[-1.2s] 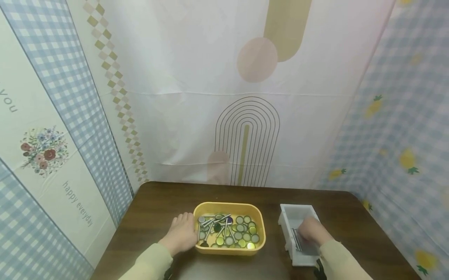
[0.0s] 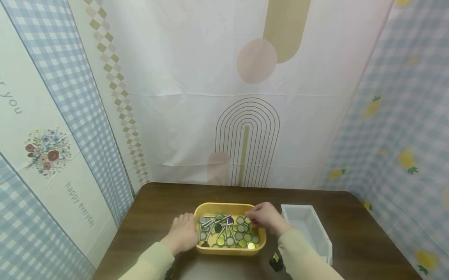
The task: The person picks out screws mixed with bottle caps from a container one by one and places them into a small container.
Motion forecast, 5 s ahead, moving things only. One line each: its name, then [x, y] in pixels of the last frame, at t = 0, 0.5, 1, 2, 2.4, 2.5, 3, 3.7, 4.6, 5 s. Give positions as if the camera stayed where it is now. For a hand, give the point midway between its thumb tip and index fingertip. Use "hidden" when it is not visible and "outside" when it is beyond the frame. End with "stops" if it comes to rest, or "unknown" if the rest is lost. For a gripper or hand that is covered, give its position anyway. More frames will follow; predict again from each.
long silver screw: [227, 229] [227, 229] [226, 229] [227, 229] [226, 229] [227, 228] [247, 217] [285, 218] [299, 237] [299, 238]
right hand: [249, 217] [233, 225] [230, 228] [229, 227] [229, 228] [231, 228] [249, 217] [285, 217] [303, 236] [303, 237]

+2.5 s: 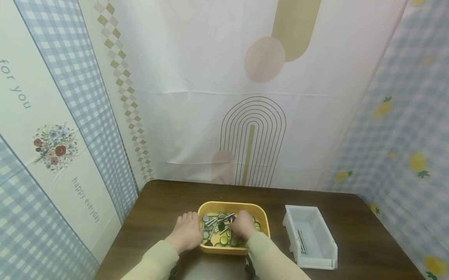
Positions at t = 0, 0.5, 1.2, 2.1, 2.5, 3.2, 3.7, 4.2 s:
long silver screw: [231, 228] [251, 217] [290, 219] [303, 239] [304, 240] [312, 244] stops
right hand: [234, 227] [253, 217] [290, 218] [308, 237] [308, 238] [304, 228] [294, 214] [275, 211]

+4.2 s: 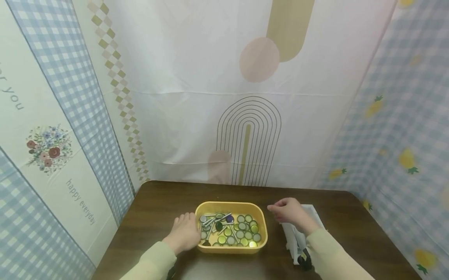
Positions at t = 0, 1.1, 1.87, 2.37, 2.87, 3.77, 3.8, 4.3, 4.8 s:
long silver screw: [234, 233] [234, 233] [235, 233] [233, 231] [240, 227] [254, 218] [254, 217] [276, 213] [295, 217]
right hand: [272, 209] [236, 229] stops

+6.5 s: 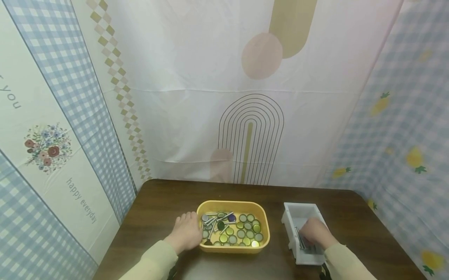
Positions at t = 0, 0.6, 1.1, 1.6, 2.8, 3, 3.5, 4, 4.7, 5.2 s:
long silver screw: [224, 229] [224, 229] [224, 229] [224, 229] [224, 229] [224, 229] [226, 231] [226, 230] [240, 216] [272, 210]
right hand: [307, 235] [300, 213] [281, 206] [256, 213] [232, 223] [232, 224] [232, 225] [231, 223] [243, 213] [274, 205]

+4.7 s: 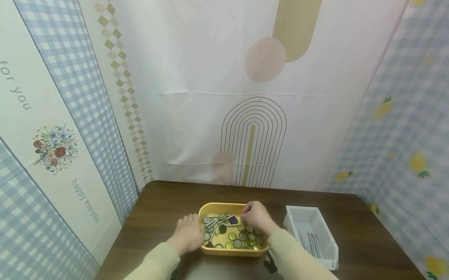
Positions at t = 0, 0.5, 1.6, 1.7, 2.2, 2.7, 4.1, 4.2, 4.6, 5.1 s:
long silver screw: [242, 219] [274, 214] [303, 232] [304, 232] [304, 238] [308, 243] stops
right hand: [245, 216] [275, 209] [308, 229] [309, 230] [307, 232] [303, 220] [237, 224] stops

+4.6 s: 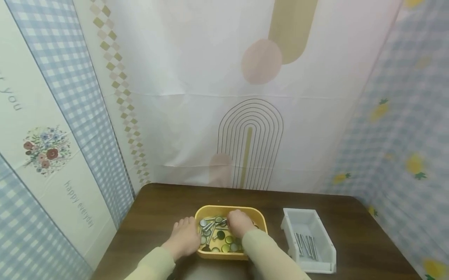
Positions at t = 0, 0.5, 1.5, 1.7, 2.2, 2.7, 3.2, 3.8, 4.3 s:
long silver screw: [224, 222] [225, 222] [225, 221] [225, 222] [225, 221] [235, 215] [267, 205] [294, 210] [300, 232]
right hand: [235, 227] [233, 225] [234, 227] [234, 228] [231, 230] [242, 219] [272, 210] [298, 216] [306, 234]

